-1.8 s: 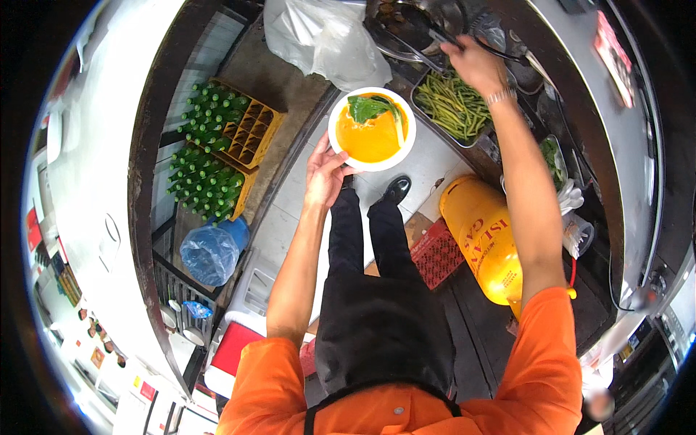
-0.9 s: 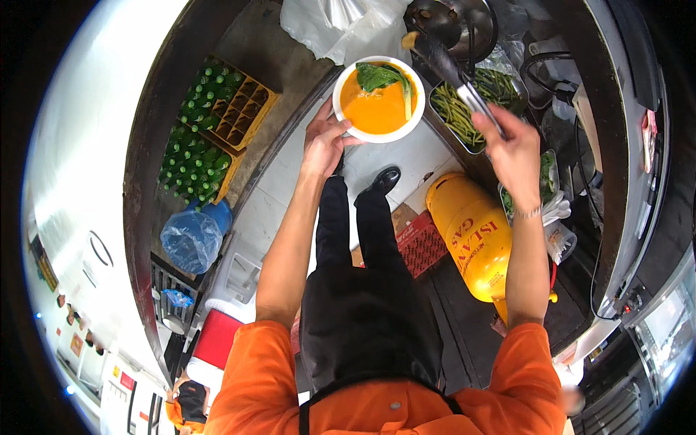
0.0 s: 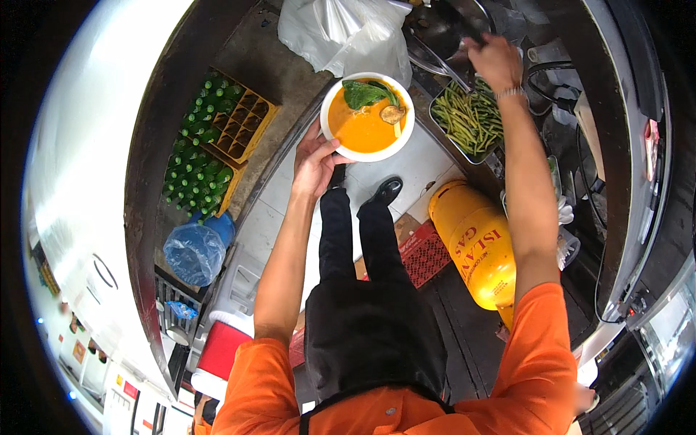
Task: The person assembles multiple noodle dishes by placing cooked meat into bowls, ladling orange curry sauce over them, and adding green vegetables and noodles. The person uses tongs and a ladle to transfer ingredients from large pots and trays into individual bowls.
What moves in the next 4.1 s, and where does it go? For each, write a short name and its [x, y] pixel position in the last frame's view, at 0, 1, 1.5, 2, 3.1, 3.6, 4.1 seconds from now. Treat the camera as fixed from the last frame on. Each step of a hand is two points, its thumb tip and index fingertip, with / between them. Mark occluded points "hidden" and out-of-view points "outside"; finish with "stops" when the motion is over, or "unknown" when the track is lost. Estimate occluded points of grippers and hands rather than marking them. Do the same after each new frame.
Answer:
white bowl of curry: [368, 116] [377, 130] [382, 135] [385, 132] [374, 122] [378, 125] [389, 129]
black-tipped metal tongs: [459, 24] [448, 162] [454, 168] [462, 172] [459, 128] [449, 171] [501, 162]
eggplant slice: [393, 113] [403, 129] [405, 133] [408, 130] [398, 118] [401, 121] [411, 125]
eggplant slice: hidden hidden hidden hidden [410, 89] [402, 145] [409, 146]
left hand: [340, 141]/[332, 112] [348, 150]/[343, 121] [355, 157]/[347, 126] [357, 153]/[349, 124] [347, 145]/[339, 116] [353, 147]/[343, 119] [361, 151]/[352, 121]
right hand: [465, 40]/[484, 36] [475, 180]/[482, 166] [480, 194]/[488, 177] [490, 201]/[498, 181] [473, 160]/[477, 153] [468, 197]/[479, 182] [509, 176]/[519, 168]

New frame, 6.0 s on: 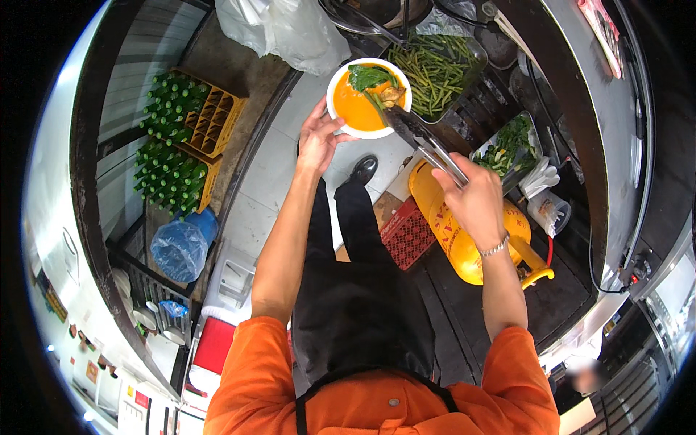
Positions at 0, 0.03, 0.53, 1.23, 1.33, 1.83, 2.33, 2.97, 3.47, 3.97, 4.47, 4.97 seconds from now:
white bowl of curry: [369, 98] [367, 98] [365, 106] [370, 103] [377, 104] [390, 167] [413, 396] [452, 409] [449, 413] [449, 413] [449, 413] hidden
white bowl of curry: hidden hidden hidden hidden hidden hidden [424, 426] [424, 426] [424, 424] outside [409, 328] [410, 162]
black-tipped metal tongs: [425, 142] [431, 145] [468, 91] [434, 132] [425, 136] [470, 251] [366, 385] [378, 421] [424, 425] [424, 434] [493, 308] [511, 158]
bunch of green beans: [376, 108] [376, 107] [372, 115] [378, 113] [383, 125] [398, 278] [403, 384] [450, 402] [449, 405] hidden hidden hidden
bunch of green beans: hidden hidden hidden [388, 112] [390, 120] [402, 291] [403, 386] [451, 403] [450, 406] hidden hidden hidden
left hand: [342, 119]/[334, 94] [341, 120]/[333, 94] [337, 127]/[330, 101] [343, 124]/[335, 97] [347, 122]/[340, 96] [342, 169]/[348, 140] [404, 376]/[423, 361] [450, 400]/[458, 395] [429, 414]/[431, 410] [410, 428]/[420, 420] [369, 311]/[381, 276] [366, 173]/[362, 131]
right hand: [442, 173]/[453, 160] [447, 173]/[459, 161] [479, 104]/[492, 103] [456, 157]/[462, 147] [446, 162]/[454, 149] [458, 288]/[468, 278] [351, 391]/[346, 385] [368, 423]/[367, 419] [418, 425]/[416, 419] [407, 434]/[410, 428] [483, 325]/[486, 323] [511, 168]/[521, 170]

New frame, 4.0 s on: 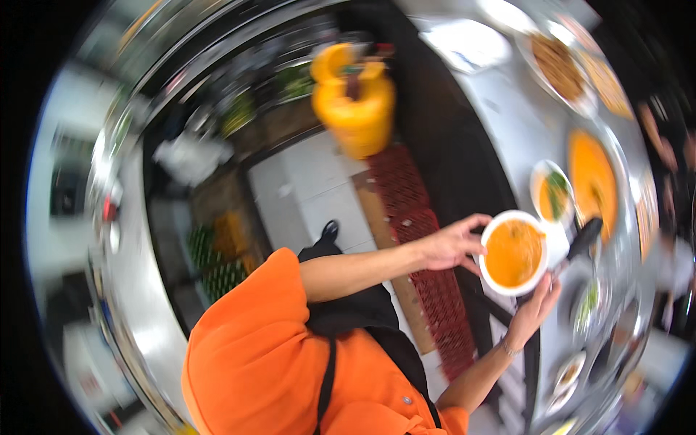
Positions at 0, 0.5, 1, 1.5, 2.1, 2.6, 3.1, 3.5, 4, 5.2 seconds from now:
white bowl of curry: [513, 252] [247, 150] [227, 133] [244, 125] [250, 117] stops
black-tipped metal tongs: [572, 252] [311, 93] [293, 78] [296, 73] [297, 67] [296, 88] [291, 70] [270, 79] [274, 91] [286, 64]
bok choy leaf: hidden hidden hidden hidden hidden hidden hidden [246, 99] [257, 107] [254, 111]
left hand: [487, 247]/[497, 227] [249, 173]/[245, 160] [230, 153]/[228, 150] [249, 145]/[246, 144] [255, 137]/[251, 136] [255, 138]/[250, 136] [258, 135]/[254, 134] [255, 128]/[252, 124] [256, 129]/[253, 126] [252, 133]/[249, 131]
right hand: [542, 279]/[544, 270] [318, 100]/[328, 98] [294, 79]/[303, 72] [301, 74]/[309, 71] [301, 69]/[311, 66] [299, 88]/[310, 84] [295, 70]/[301, 66] [275, 73]/[278, 68] [278, 91]/[285, 89] [290, 62]/[295, 57]

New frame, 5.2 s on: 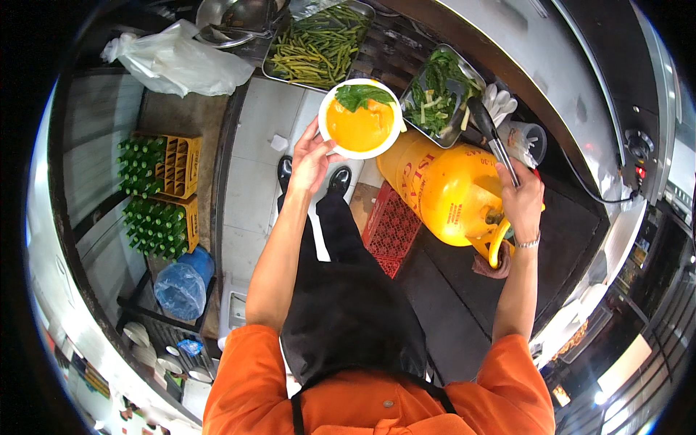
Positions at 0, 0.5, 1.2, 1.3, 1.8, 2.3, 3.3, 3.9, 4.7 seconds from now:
white bowl of curry: [360, 119] [359, 130] [350, 124] [348, 122] [327, 118] [297, 114] [212, 110] [222, 114] [223, 113]
black-tipped metal tongs: [494, 141] [448, 165] [420, 166] [408, 167] [396, 159] [394, 129] [258, 14] [262, 90] [243, 19]
bok choy leaf: [364, 97] [367, 104] [356, 96] [355, 94] [330, 91] hidden hidden hidden hidden
bok choy leaf: hidden [353, 124] [349, 104] [347, 102] [324, 98] [291, 95] [204, 95] [221, 93] [218, 95]
eggplant slice: hidden hidden hidden hidden hidden hidden hidden [220, 108] [240, 104]
left hand: [333, 140]/[325, 113] [329, 151]/[325, 120] [320, 148]/[314, 119] [320, 148]/[313, 117] [301, 146]/[292, 118] [274, 145]/[267, 120] [198, 139]/[196, 123] [199, 138]/[202, 115] [202, 140]/[202, 120]
right hand: [505, 164]/[513, 159] [485, 191]/[489, 175] [437, 194]/[444, 195] [426, 194]/[433, 196] [411, 184]/[418, 181] [406, 152]/[417, 151] [273, 16]/[290, 13] [281, 88]/[294, 71] [253, 16]/[268, 20]

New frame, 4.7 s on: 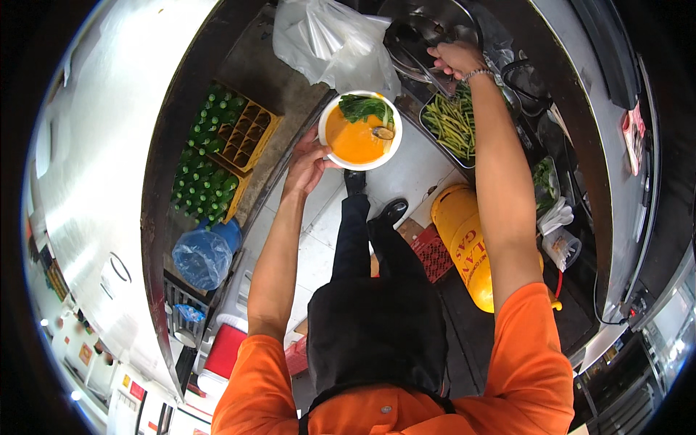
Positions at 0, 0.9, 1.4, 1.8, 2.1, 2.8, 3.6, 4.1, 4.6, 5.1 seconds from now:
white bowl of curry: [360, 130] [362, 136] [359, 137] [360, 138] [358, 133] [368, 132] [371, 132] [374, 140] [389, 153] [393, 156]
black-tipped metal tongs: [415, 43] [424, 155] [431, 56] [427, 47] [447, 87] [432, 188] [441, 184] [502, 152] [501, 119] [500, 110]
bok choy leaf: [362, 109] [369, 115] [366, 115] [365, 117] [363, 113] [371, 111] [374, 110] [377, 119] [394, 133] [400, 136]
eggplant slice: [383, 133] [381, 140] [380, 140] [379, 142] [378, 135] [387, 135] [392, 132] [395, 140] [409, 156] [413, 160]
eggplant slice: hidden [382, 152] [382, 150] [382, 152] [382, 144] [392, 143] [396, 142] [398, 149] [412, 165] [415, 169]
eggplant slice: hidden hidden hidden hidden [408, 50] [387, 156] [391, 154] [394, 160] [406, 175] [409, 178]
left hand: [330, 148]/[329, 123] [331, 150]/[334, 124] [329, 152]/[331, 126] [329, 154]/[331, 127] [330, 150]/[329, 124] [338, 149]/[338, 122] [340, 150]/[342, 126] [347, 160]/[342, 132] [362, 170]/[359, 141] [365, 172]/[364, 142]
right hand: [428, 49]/[438, 61] [456, 173]/[459, 157] [445, 72]/[458, 69] [437, 59]/[449, 56] [459, 117]/[466, 113] [446, 213]/[453, 205] [455, 211]/[470, 194] [508, 167]/[517, 161] [513, 133]/[517, 123] [515, 131]/[522, 122]

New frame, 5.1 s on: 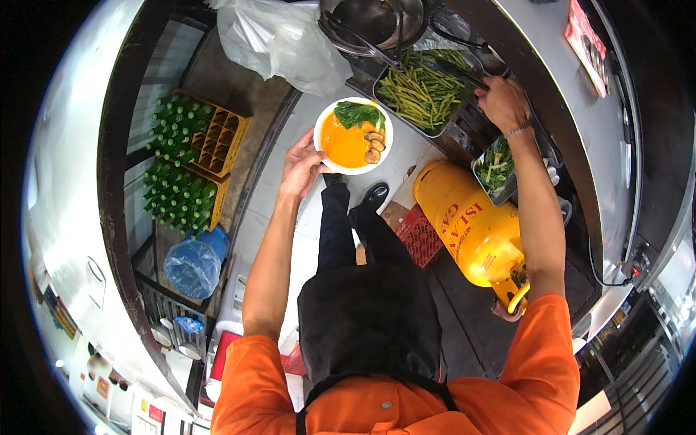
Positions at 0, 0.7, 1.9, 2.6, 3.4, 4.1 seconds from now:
white bowl of curry: [353, 135] [356, 132] [358, 121] [357, 125] [374, 114] [351, 147]
black-tipped metal tongs: [461, 74] [466, 79] [476, 81] [482, 89] [422, 152] [422, 96]
bok choy leaf: [358, 114] [360, 111] [361, 100] [361, 104] [377, 93] [354, 124]
eggplant slice: [374, 136] [376, 133] [378, 121] [379, 127] [377, 137] [375, 145]
eggplant slice: [377, 145] [380, 142] [383, 130] [382, 136] [381, 146] [379, 156]
eggplant slice: [372, 156] [374, 153] [378, 142] [377, 146] [376, 157] [376, 167]
bunch of green beans: hidden hidden [362, 134] [362, 139] [380, 126] [355, 162]
bunch of green beans: hidden hidden hidden hidden [398, 106] [361, 160]
left hand: [325, 155]/[322, 125] [327, 151]/[325, 122] [330, 139]/[328, 113] [330, 143]/[327, 115] [346, 133]/[342, 107] [323, 173]/[318, 142]
right hand: [479, 94]/[486, 84] [481, 99]/[488, 85] [483, 97]/[495, 90] [495, 107]/[503, 94] [431, 181]/[439, 175] [422, 110]/[459, 110]

